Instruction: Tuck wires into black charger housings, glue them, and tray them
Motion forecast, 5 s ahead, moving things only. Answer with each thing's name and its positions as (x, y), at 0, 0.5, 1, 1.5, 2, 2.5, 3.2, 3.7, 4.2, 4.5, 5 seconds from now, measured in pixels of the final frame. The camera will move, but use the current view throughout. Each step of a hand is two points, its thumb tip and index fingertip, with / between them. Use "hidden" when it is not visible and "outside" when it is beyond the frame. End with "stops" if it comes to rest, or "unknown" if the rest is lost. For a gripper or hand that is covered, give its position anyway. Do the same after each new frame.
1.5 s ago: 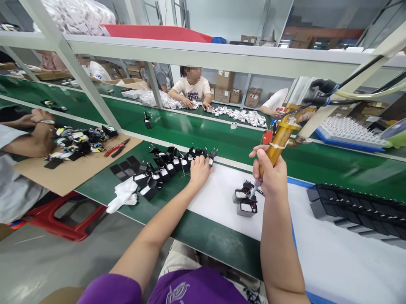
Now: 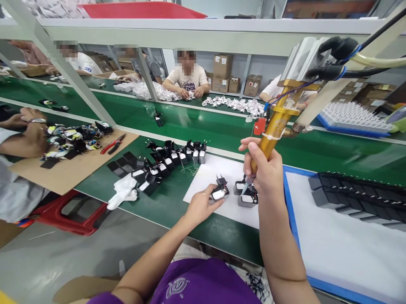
gold glue dispenser gun: (273, 133) (272, 133) (270, 133) (270, 134) (274, 134) (273, 134) (277, 132) (282, 129) (286, 128) (285, 127) (281, 128)
black charger housing: (219, 193) (231, 201) (237, 203) (241, 204) (216, 200) (216, 199) (218, 194) (216, 195) (231, 173) (237, 177) (237, 180)
black charger housing: (158, 119) (158, 119) (158, 119) (158, 119) (158, 119) (158, 119) (158, 119) (158, 119) (158, 119) (158, 119) (220, 121)
left hand: (223, 199)/(219, 188) (236, 208)/(231, 197) (240, 209)/(236, 199) (246, 207)/(239, 199) (219, 204)/(216, 192) (217, 198)/(219, 185) (224, 194)/(224, 182) (224, 201)/(221, 183) (233, 181)/(234, 168) (232, 182)/(240, 173) (233, 124)/(228, 121)
right hand: (251, 143)/(244, 143) (249, 144)/(245, 157) (247, 146)/(239, 147) (251, 148)/(241, 150) (257, 143)/(249, 142) (256, 142)/(251, 142) (257, 141)/(252, 140) (262, 137)/(259, 138) (265, 136)/(263, 138) (265, 135)/(263, 137) (262, 134)/(259, 135)

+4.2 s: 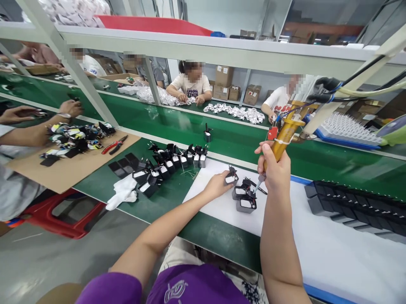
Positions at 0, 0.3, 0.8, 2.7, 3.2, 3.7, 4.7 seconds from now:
gold glue dispenser gun: (284, 138) (283, 137) (280, 137) (277, 145) (281, 144) (276, 143) (272, 142)
black charger housing: (230, 178) (236, 183) stops
black charger housing: (207, 134) (207, 134) (222, 128) (208, 206) (208, 206) (208, 206) (209, 198)
left hand: (232, 186)/(233, 173) (231, 187)/(239, 178) (234, 132)/(229, 128) unknown
right hand: (265, 144)/(263, 145) (265, 143)/(262, 145) (262, 142)/(259, 143) (255, 151)/(258, 150) (257, 149)/(259, 151) (253, 150)/(255, 150) (249, 153)/(246, 149)

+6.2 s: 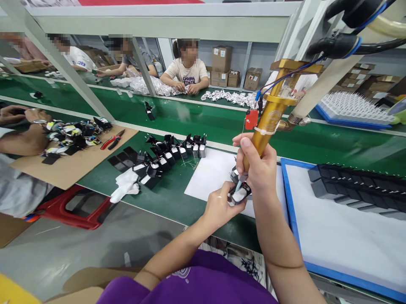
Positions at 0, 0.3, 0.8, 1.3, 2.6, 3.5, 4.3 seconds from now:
gold glue dispenser gun: (267, 125) (267, 126) (267, 127) (279, 120) (278, 121) (269, 125) (267, 127)
black charger housing: (239, 195) (241, 194) (222, 185) (225, 165) (231, 166) stops
black charger housing: (202, 149) (202, 149) (202, 149) (202, 149) (207, 188) (225, 197) (229, 197)
left hand: (242, 201)/(236, 191) (243, 199)/(237, 189) (229, 189)/(223, 180) (228, 170)/(224, 160) (209, 193)/(206, 183) (231, 203)/(225, 194) (234, 203)/(229, 192)
right hand: (243, 139)/(236, 142) (241, 140)/(239, 149) (247, 136)/(242, 137) (256, 131)/(256, 133) (255, 131)/(254, 134) (244, 139)/(237, 140) (241, 140)/(240, 150)

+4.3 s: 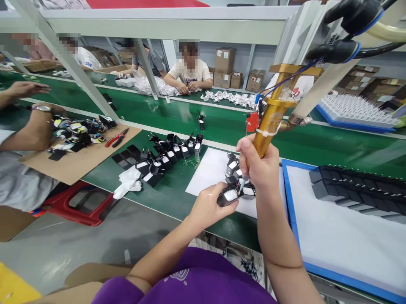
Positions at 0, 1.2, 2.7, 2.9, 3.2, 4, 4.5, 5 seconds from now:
gold glue dispenser gun: (268, 127) (266, 126) (276, 116) (276, 122) (275, 122) (271, 124) (268, 128) (268, 127)
black charger housing: (230, 196) (239, 194) (224, 163) stops
black charger housing: (202, 122) (202, 122) hidden (234, 120) (218, 136) (208, 192) (226, 194) (228, 195)
right hand: (242, 139)/(242, 149) (249, 140)/(238, 140) (254, 128)/(247, 130) (257, 129)/(251, 130) (253, 130)/(251, 132) (247, 136)/(244, 134) (245, 140)/(240, 145) (245, 140)/(241, 146)

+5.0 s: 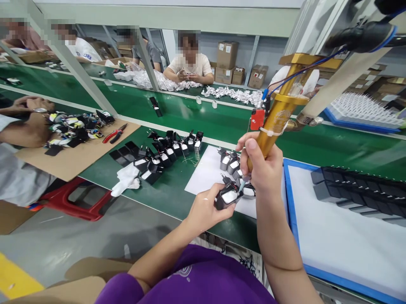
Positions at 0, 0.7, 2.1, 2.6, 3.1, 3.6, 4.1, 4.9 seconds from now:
gold glue dispenser gun: (273, 127) (273, 127) hidden (335, 140) stops
black charger housing: (228, 196) (241, 195) (220, 192) stops
black charger housing: (156, 106) (156, 106) (156, 106) (156, 106) (156, 106) (156, 106) (156, 106) (207, 125)
left hand: (231, 204)/(228, 191) (245, 202)/(239, 189) unknown

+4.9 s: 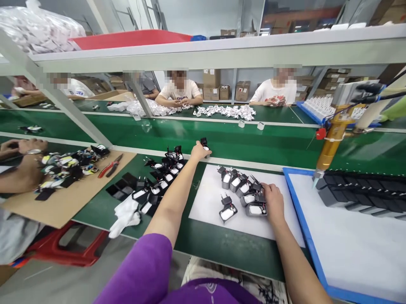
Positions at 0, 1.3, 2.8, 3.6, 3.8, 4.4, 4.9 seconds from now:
black charger housing: (228, 213) (232, 223) (232, 224) (235, 214) (235, 214) (237, 221) (234, 218)
black charger housing: (206, 149) (199, 163) stops
black tweezers: (264, 187) (252, 230) (256, 221) (273, 219) (274, 219) (280, 216) (262, 222)
left hand: (212, 153)/(201, 145) (233, 233)/(233, 215) (233, 233)/(233, 217) (238, 221)/(241, 208) (235, 221)/(243, 209) (241, 229)/(246, 212) (242, 225)/(239, 213)
right hand: (264, 190)/(260, 185) (242, 231)/(239, 229) (246, 223)/(243, 222) (258, 217)/(257, 216) (258, 216)/(257, 215) (262, 211)/(262, 211) (248, 222)/(245, 213)

